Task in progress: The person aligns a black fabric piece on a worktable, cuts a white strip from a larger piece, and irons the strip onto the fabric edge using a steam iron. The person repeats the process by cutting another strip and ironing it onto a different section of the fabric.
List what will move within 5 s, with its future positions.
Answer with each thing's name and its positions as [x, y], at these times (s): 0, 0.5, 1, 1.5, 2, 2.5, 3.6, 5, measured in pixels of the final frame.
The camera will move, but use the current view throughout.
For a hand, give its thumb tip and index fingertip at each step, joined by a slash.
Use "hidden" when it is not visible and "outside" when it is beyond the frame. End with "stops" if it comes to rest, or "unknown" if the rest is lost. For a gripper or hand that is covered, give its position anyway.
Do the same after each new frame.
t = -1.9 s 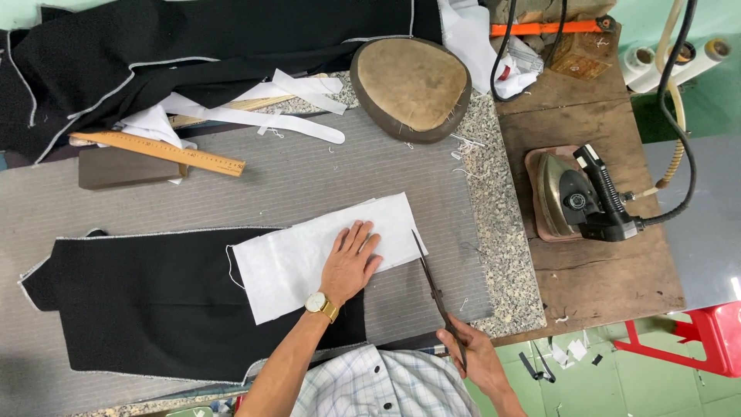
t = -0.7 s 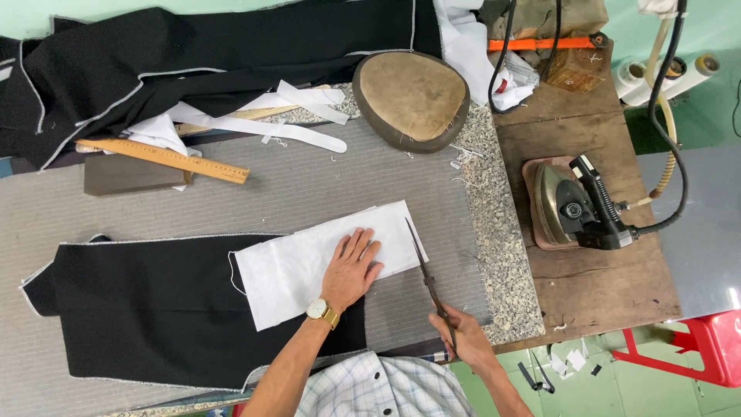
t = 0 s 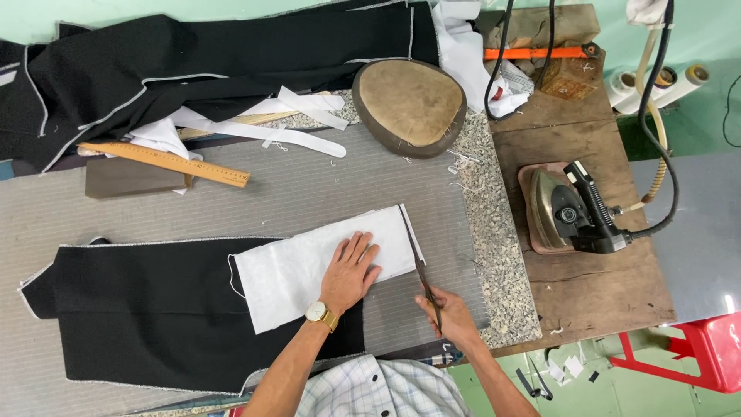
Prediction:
large metal tailor's scissors: [421, 270] [459, 223] [452, 215] stops
large white interfacing sheet: [326, 266] [329, 262] [329, 260] [347, 256] [351, 251] [364, 251] outside hidden
left hand: [381, 267]/[378, 248] [270, 288]/[239, 285] [256, 294]/[249, 291] [363, 277]/[337, 259] [336, 266]/[329, 262] [351, 264]/[329, 256] outside [303, 302]/[287, 277]
right hand: [416, 297]/[420, 283] [457, 252]/[468, 236] [453, 252]/[458, 234] [400, 269]/[398, 254] [368, 254]/[383, 237] [374, 256]/[387, 234] [350, 234]/[344, 231] [336, 289]/[338, 260]

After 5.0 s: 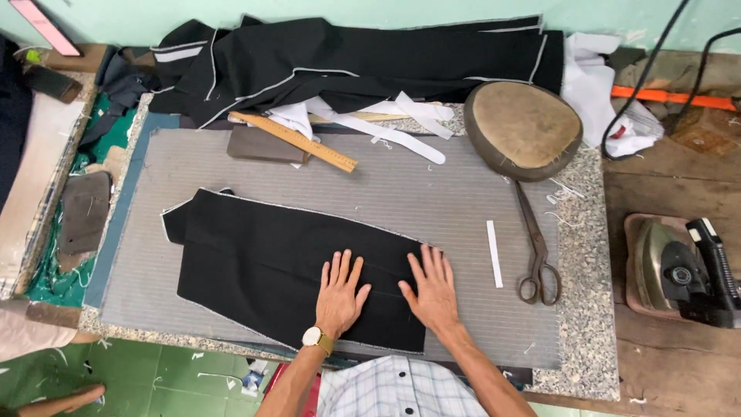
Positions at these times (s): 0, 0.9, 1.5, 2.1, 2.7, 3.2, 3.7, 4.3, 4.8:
large metal tailor's scissors: [536, 243] [536, 243] [529, 238] [544, 229] stops
narrow white strip: [494, 254] [494, 254] [484, 252] [468, 253] [408, 248] [401, 293] [388, 321] [361, 346] [338, 347]
narrow wavy white strip: hidden hidden hidden hidden [448, 220] [450, 199] [475, 167] stops
steam iron: [683, 273] [683, 273] [683, 273] [683, 273] [683, 273] [683, 273] [676, 270] [682, 305] [458, 269]
left hand: [370, 285]/[361, 258] [479, 270]/[475, 250] [473, 234]/[470, 235] [451, 238]/[455, 234] [390, 265]/[392, 260] [381, 314]/[386, 314] [381, 345]/[384, 347] [349, 361]/[347, 361] [322, 365]/[320, 364]
right hand: [404, 281]/[411, 255] [693, 276]/[723, 260] [534, 252]/[539, 240] [466, 234]/[460, 229] [519, 234]/[513, 220] [463, 201]/[467, 201] [686, 255]/[716, 226] [681, 277]/[703, 299] [412, 252]/[435, 251]

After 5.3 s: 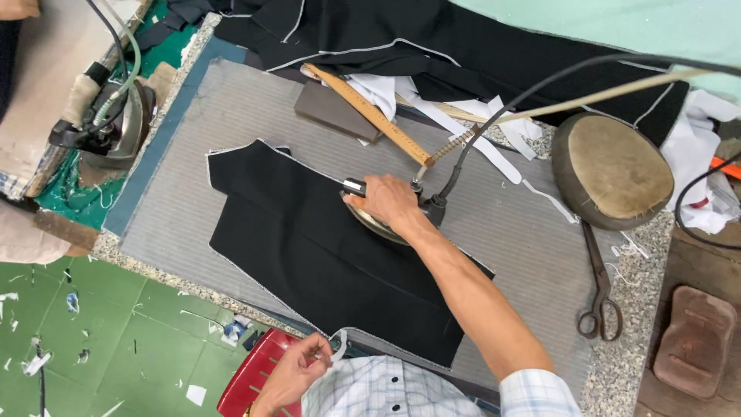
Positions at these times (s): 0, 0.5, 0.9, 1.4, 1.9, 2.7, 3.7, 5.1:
narrow white strip: [342, 344] [379, 306] [504, 280] [456, 263] [456, 253] [456, 258] [448, 252] [452, 248]
steam iron: [390, 213] [508, 289] [568, 368] [571, 375] [568, 371] stops
left hand: [331, 362]/[330, 360] [371, 306]/[372, 309] [491, 279]/[493, 277] [435, 251]/[438, 249] [455, 288]/[458, 260] [462, 297]/[461, 263] [455, 289]/[455, 257] [469, 292]/[466, 258]
right hand: [345, 199]/[376, 203] [473, 263]/[491, 271] [540, 338]/[553, 355] [543, 350]/[557, 365] stops

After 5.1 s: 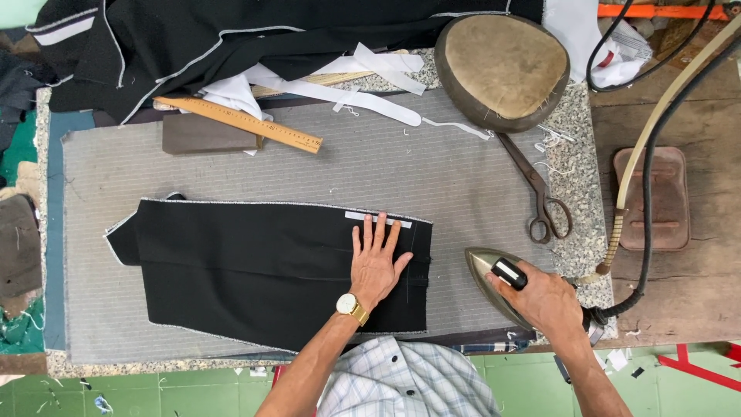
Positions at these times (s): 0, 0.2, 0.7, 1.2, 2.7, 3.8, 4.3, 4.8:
steam iron: [521, 292] [521, 292] [523, 292] [523, 291] [444, 241] [445, 236] [440, 232] [391, 215]
left hand: [412, 255]/[398, 222] [409, 257]/[395, 223] [408, 257]/[394, 224] [405, 255]/[389, 222] [368, 251]/[353, 216] [365, 249]/[353, 215] [362, 247]/[352, 215] [331, 239]/[312, 215]
right hand: [492, 279]/[513, 285] [493, 279]/[514, 284] [493, 279]/[515, 283] [492, 279]/[513, 285] [405, 248]/[430, 243] [407, 244]/[429, 236] [406, 238]/[422, 229] [355, 229]/[367, 215]

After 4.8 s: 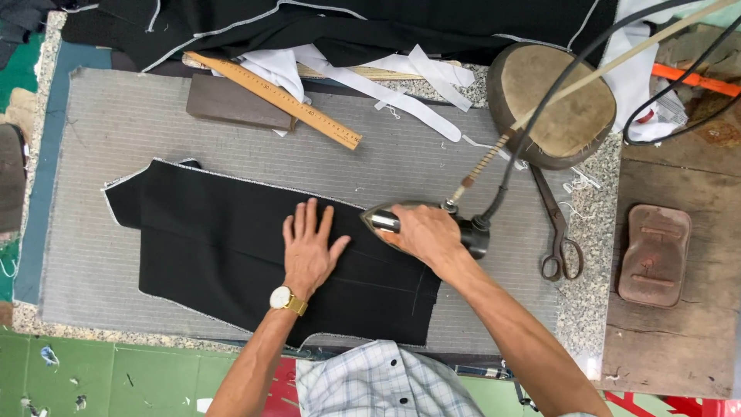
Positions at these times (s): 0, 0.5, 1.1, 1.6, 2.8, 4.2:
steam iron: [421, 228] [397, 218] [492, 264] [416, 229] [527, 318] [528, 324]
dark rectangular pressing block: [239, 103] [239, 103] [242, 100] [241, 111] [404, 233] [268, 158]
left hand: [349, 238]/[333, 209] [282, 180]/[260, 158] [231, 133]/[225, 75] [228, 142]/[221, 92] [375, 246]/[399, 210] [370, 114]/[369, 116]
right hand: [383, 235]/[395, 223] [357, 224]/[373, 214] [461, 263]/[482, 262] [368, 234]/[391, 226] [503, 305]/[519, 314] [500, 312]/[520, 310]

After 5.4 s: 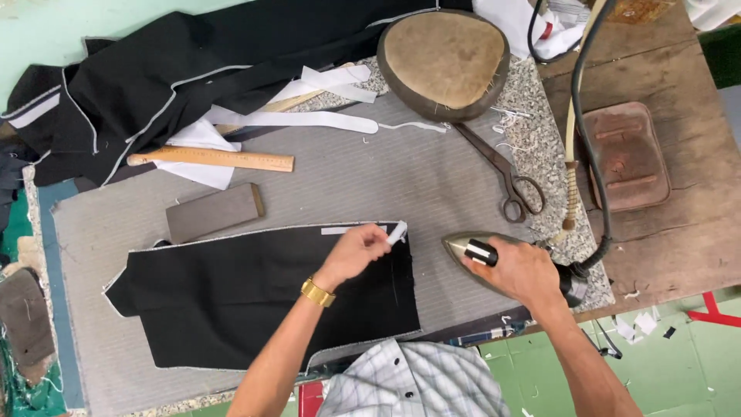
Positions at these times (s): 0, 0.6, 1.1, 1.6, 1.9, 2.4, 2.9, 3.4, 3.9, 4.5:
short white strip: [397, 233] [408, 278] [398, 241] [396, 229] [385, 224] [388, 229] stops
left hand: [385, 247]/[387, 243] [402, 287]/[401, 283] [390, 249]/[386, 248] [381, 236]/[378, 235] [362, 234]/[362, 230] [382, 255]/[378, 231] [384, 257]/[377, 229] [381, 252]/[374, 229] [378, 234]/[374, 233] [383, 241]/[383, 230]
right hand: [469, 264]/[490, 254] [419, 281]/[412, 271] [408, 290]/[407, 278] [392, 267]/[395, 240] [389, 267]/[394, 238] [391, 271]/[392, 241] [388, 264]/[390, 235] [391, 255]/[397, 232] [396, 246]/[395, 228] [394, 238]/[395, 237]

